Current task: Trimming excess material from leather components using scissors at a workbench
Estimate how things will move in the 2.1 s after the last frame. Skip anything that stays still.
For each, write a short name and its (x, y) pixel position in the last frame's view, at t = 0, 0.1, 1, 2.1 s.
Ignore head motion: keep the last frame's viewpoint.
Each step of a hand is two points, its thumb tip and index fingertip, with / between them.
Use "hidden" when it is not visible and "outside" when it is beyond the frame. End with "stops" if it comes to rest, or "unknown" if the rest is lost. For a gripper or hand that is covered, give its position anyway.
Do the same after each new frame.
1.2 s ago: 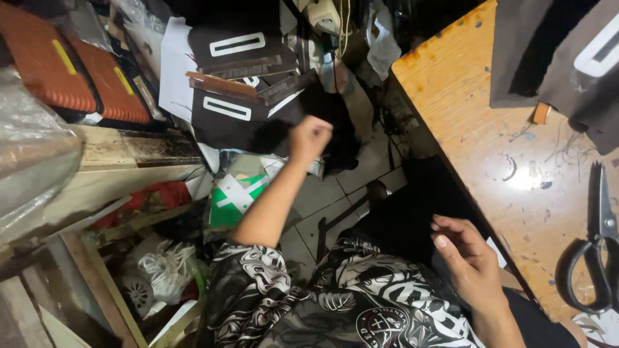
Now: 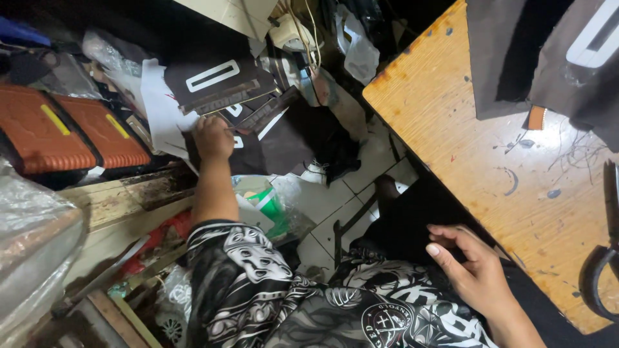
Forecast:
dark brown fabric panel with white slot frame and leather strip: (244, 150) (239, 150) (556, 326) (587, 234)
left hand: (224, 130)/(226, 128) (216, 131)/(216, 129) (494, 278)/(496, 227) (504, 252)/(512, 252)
right hand: (432, 249)/(430, 232) (432, 250)/(431, 235) outside outside

